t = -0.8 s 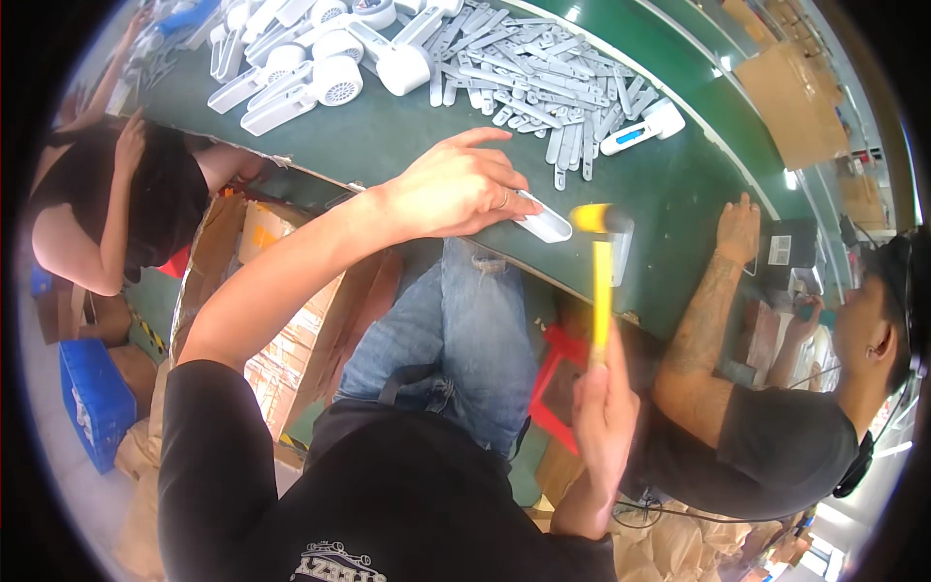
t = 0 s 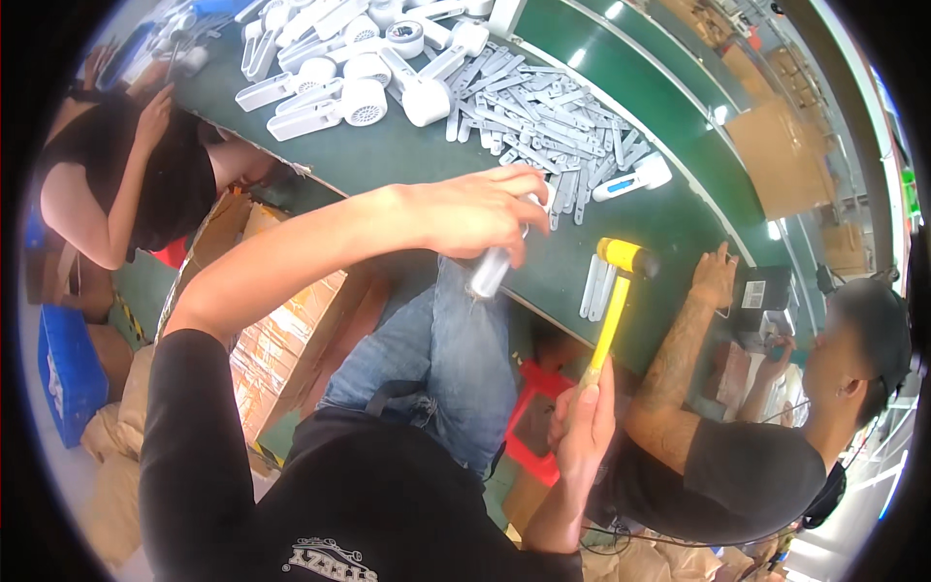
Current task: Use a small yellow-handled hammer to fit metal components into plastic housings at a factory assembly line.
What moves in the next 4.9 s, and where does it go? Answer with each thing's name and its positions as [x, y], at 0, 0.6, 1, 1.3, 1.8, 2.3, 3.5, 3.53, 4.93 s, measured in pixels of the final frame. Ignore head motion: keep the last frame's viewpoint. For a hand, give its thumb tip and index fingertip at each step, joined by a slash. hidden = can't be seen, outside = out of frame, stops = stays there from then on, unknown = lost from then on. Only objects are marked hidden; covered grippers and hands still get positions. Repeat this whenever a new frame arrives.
yellow-handled hammer: [612, 316] [544, 276] [530, 276] [521, 266] [687, 278] [634, 169] [561, 210] [564, 208] [586, 197]
white plastic housing: [503, 247] [516, 224] [509, 227] [499, 224] [219, 111] hidden hidden hidden hidden
white plastic housing with blue insert: [633, 180] [633, 180] [633, 180] [633, 180] [633, 180] [633, 180] [492, 230] [494, 230] [488, 220]
left hand: [489, 249]/[519, 255] [468, 250]/[488, 227] [468, 251]/[480, 193] [458, 248]/[464, 198] [209, 145]/[197, 134] [254, 114]/[241, 92] [501, 256]/[515, 232] [504, 256]/[517, 231] [487, 244]/[511, 193]
right hand: [591, 383]/[600, 347] [541, 357]/[562, 315] [528, 360]/[543, 315] [537, 347]/[549, 305] [661, 320]/[670, 303] [593, 186]/[609, 219] [525, 264]/[536, 247] [525, 263]/[535, 247] [540, 253]/[537, 245]

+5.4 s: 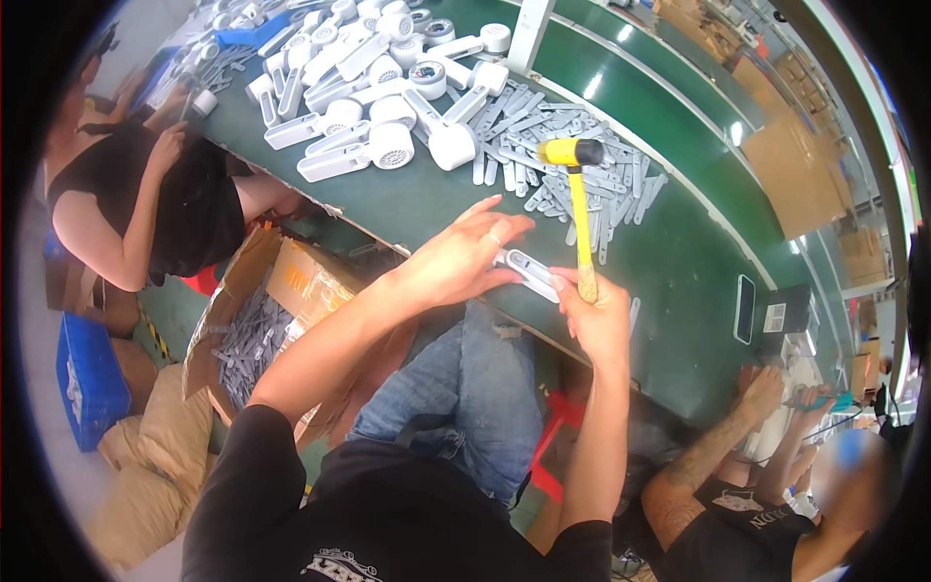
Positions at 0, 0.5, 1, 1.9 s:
yellow-handled hammer: [580, 218] [596, 252] [593, 243] [667, 314]
white plastic housing with blue insert: [506, 260] [516, 266] [522, 269] [540, 311]
grey handle cover strip: [535, 274] [540, 277] [548, 281] [567, 319]
left hand: [515, 272]/[528, 225] [517, 279]/[529, 266] [517, 279]/[538, 270] [527, 317]/[552, 306]
right hand: [558, 277]/[554, 270] [558, 275]/[552, 278] [545, 296]/[555, 279] [574, 324]/[587, 303]

